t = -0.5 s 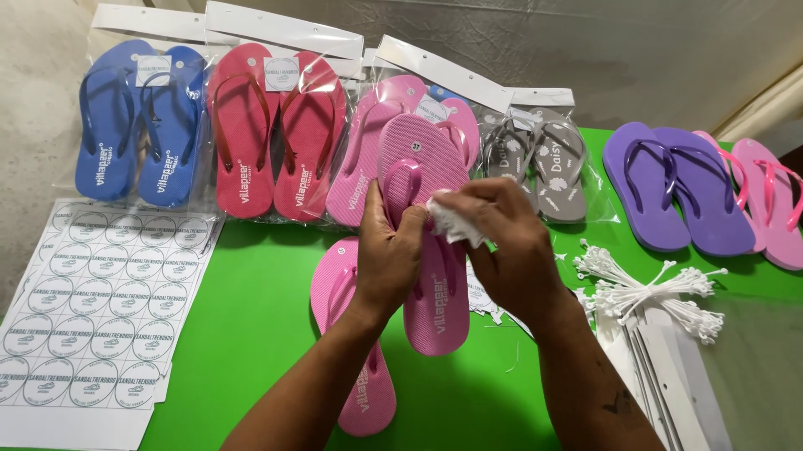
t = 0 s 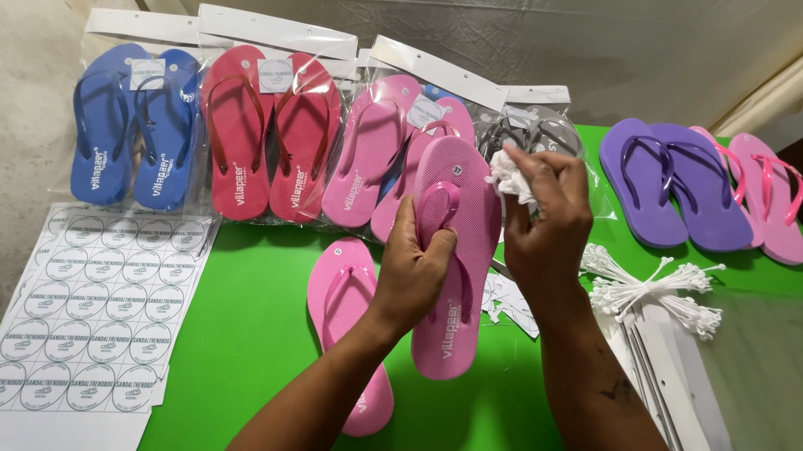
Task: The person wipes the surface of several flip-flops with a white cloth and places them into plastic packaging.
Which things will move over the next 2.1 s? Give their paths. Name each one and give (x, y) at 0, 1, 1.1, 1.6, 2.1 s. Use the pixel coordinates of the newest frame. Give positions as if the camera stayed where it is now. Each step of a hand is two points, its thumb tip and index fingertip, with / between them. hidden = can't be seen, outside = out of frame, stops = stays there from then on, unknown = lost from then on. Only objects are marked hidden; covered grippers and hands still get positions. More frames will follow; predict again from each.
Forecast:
pink flip-flop: (454, 257) (473, 252) (471, 255) (486, 269) (475, 270)
crumpled white cloth: (511, 178) (558, 167) (505, 209) (529, 191) (487, 240)
left hand: (445, 232)/(444, 195) (493, 251)/(487, 205) (492, 252)/(484, 202) (509, 269)/(502, 211) (499, 261)/(496, 218)
right hand: (507, 177)/(508, 147) (536, 169)/(546, 140) (509, 212)/(497, 182) (539, 197)/(524, 166) (490, 243)/(472, 218)

